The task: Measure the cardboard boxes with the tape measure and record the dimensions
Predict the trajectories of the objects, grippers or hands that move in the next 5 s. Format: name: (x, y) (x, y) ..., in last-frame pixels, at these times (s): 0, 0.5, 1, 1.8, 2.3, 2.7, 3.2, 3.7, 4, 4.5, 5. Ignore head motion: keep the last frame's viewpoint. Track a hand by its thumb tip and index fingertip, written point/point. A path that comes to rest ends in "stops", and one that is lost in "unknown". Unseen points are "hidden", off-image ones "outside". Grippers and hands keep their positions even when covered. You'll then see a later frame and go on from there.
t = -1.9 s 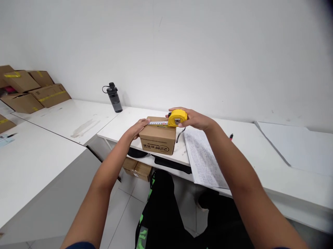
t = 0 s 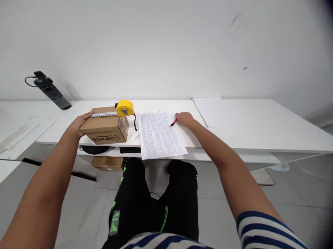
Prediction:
small cardboard box with yellow tape: (106, 126) (106, 125) (107, 124) (105, 125) (106, 126) (105, 125) (105, 126) (104, 126) (104, 130) (102, 132) (108, 133)
yellow tape measure: (125, 108) (123, 110) (122, 111) (122, 110) (122, 111) (121, 111) (114, 119) (115, 120) (121, 122) (120, 122) (117, 123)
red and black pen: (174, 122) (183, 113) (179, 115) (179, 115) (179, 115) (180, 114) (180, 115) (179, 115) (165, 122) stops
left hand: (95, 113)/(96, 115) (94, 112)/(93, 109) (93, 113)/(93, 109) (93, 112)/(92, 109) (92, 113)/(93, 110) (92, 114)/(93, 112) (90, 114)/(93, 111) (92, 114)/(93, 111) (92, 114)/(92, 113) (92, 115)/(95, 113) (96, 109)/(91, 118)
right hand: (178, 121)/(177, 120) (175, 106)/(173, 114) (168, 114)/(172, 121) (169, 115)/(173, 120) (170, 115)/(175, 119) (171, 114)/(175, 119) (171, 115)/(176, 118) (171, 114)/(175, 119) (173, 119)/(168, 112) (125, 122)/(113, 119) (121, 128)/(114, 119)

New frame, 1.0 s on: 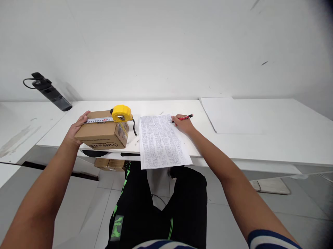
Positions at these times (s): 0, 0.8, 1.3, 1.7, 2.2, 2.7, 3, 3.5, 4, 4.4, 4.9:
small cardboard box with yellow tape: (103, 130) (101, 132) (102, 132) (101, 133) (101, 132) (98, 134) (89, 141) (73, 148) (64, 152) stops
yellow tape measure: (121, 113) (121, 113) (120, 113) (120, 113) (113, 123) (113, 123) (120, 125) (118, 127) (114, 129) (84, 152) (76, 155)
red and black pen: (183, 118) (183, 118) (184, 118) (184, 117) (184, 118) (183, 117) (168, 125) stops
left hand: (89, 117)/(90, 112) (89, 116)/(89, 112) (88, 117)/(90, 114) (89, 118)/(90, 115) (87, 118)/(89, 115) (88, 118)/(90, 115) (88, 118)/(89, 117) (88, 120)/(92, 116) (92, 113)/(88, 122) (112, 115)/(104, 117) (114, 119)/(111, 119)
right hand: (171, 117)/(175, 124) (172, 117)/(177, 124) (173, 117)/(179, 123) (174, 117)/(179, 122) (175, 117)/(180, 122) (175, 117)/(178, 123) (177, 122)/(172, 114) (122, 128)/(109, 124) (118, 136)/(110, 125) (75, 164)/(71, 141) (69, 165)/(64, 141)

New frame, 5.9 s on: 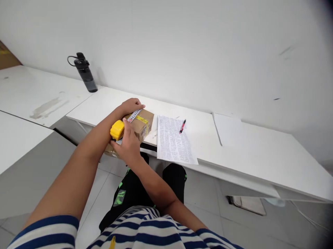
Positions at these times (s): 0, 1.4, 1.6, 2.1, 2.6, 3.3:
small cardboard box with yellow tape: (139, 125) (139, 125) (139, 125) (139, 125) (139, 125) (129, 125)
yellow tape measure: (118, 129) (157, 135) (160, 146) (152, 163) (173, 117) (153, 113)
right hand: (111, 140)/(123, 120) (152, 138)/(161, 129) (151, 156)/(162, 138) (146, 170)/(157, 153) (170, 119)/(179, 110) (150, 118)/(157, 107)

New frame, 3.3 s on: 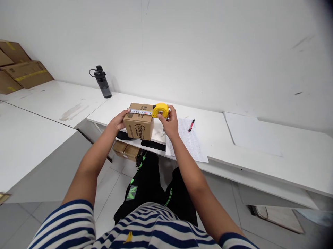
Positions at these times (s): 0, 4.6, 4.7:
small cardboard box with yellow tape: (139, 122) (160, 111) (158, 112)
red and black pen: (191, 125) (211, 119) (209, 119)
left hand: (133, 110)/(134, 112) (133, 102)/(132, 102) (133, 103)/(132, 103)
right hand: (158, 115)/(165, 105) (200, 120)/(205, 123) unknown

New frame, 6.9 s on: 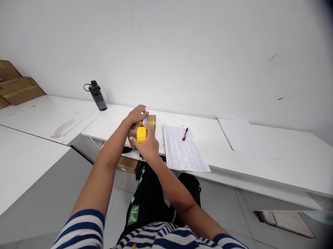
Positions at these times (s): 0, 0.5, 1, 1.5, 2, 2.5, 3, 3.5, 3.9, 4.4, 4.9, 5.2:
small cardboard box with yellow tape: (146, 128) (146, 128) (146, 128) (146, 128) (146, 128) (133, 125) (142, 133) (145, 133) stops
yellow tape measure: (142, 134) (141, 137) (165, 114) (163, 121) (167, 150) (182, 163) (169, 145) (169, 141) (176, 125) (167, 123) stops
red and black pen: (185, 134) (185, 134) (185, 134) (185, 134) (185, 134) (185, 134) (185, 134) (185, 134) (185, 134) (185, 134) (185, 132) (191, 123)
left hand: (149, 115)/(145, 116) (148, 109)/(144, 113) (133, 115)/(126, 121) (138, 122)/(131, 127) (163, 133)/(150, 142) (128, 123)/(123, 114) (134, 126)/(131, 120) (148, 130)/(137, 138) (133, 121)/(127, 124) (138, 122)/(133, 122) (137, 123)/(137, 123) (135, 124)/(137, 123)
right hand: (130, 139)/(141, 125) (134, 140)/(142, 126) (163, 122)/(167, 112) (160, 125)/(163, 118) (162, 155)/(167, 144) (176, 168)/(179, 161) (165, 151)/(170, 144) (166, 149)/(169, 138) (175, 128)/(177, 119) (166, 132)/(170, 117) (188, 137)/(184, 131) (195, 127)/(192, 124)

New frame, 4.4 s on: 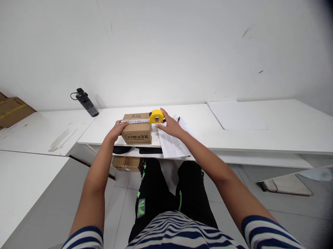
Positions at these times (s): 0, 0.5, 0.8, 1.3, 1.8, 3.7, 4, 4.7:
small cardboard box with yellow tape: (137, 129) (136, 129) (136, 128) (143, 120) (150, 118) (148, 120) (147, 120) (136, 128)
red and black pen: (178, 120) (177, 122) (181, 112) (196, 113) (197, 116) hidden (196, 115) (180, 125)
right hand: (156, 124)/(158, 109) (181, 125)/(176, 121) (185, 115)/(182, 113) (192, 112)/(192, 111) (185, 115)/(190, 120) unknown

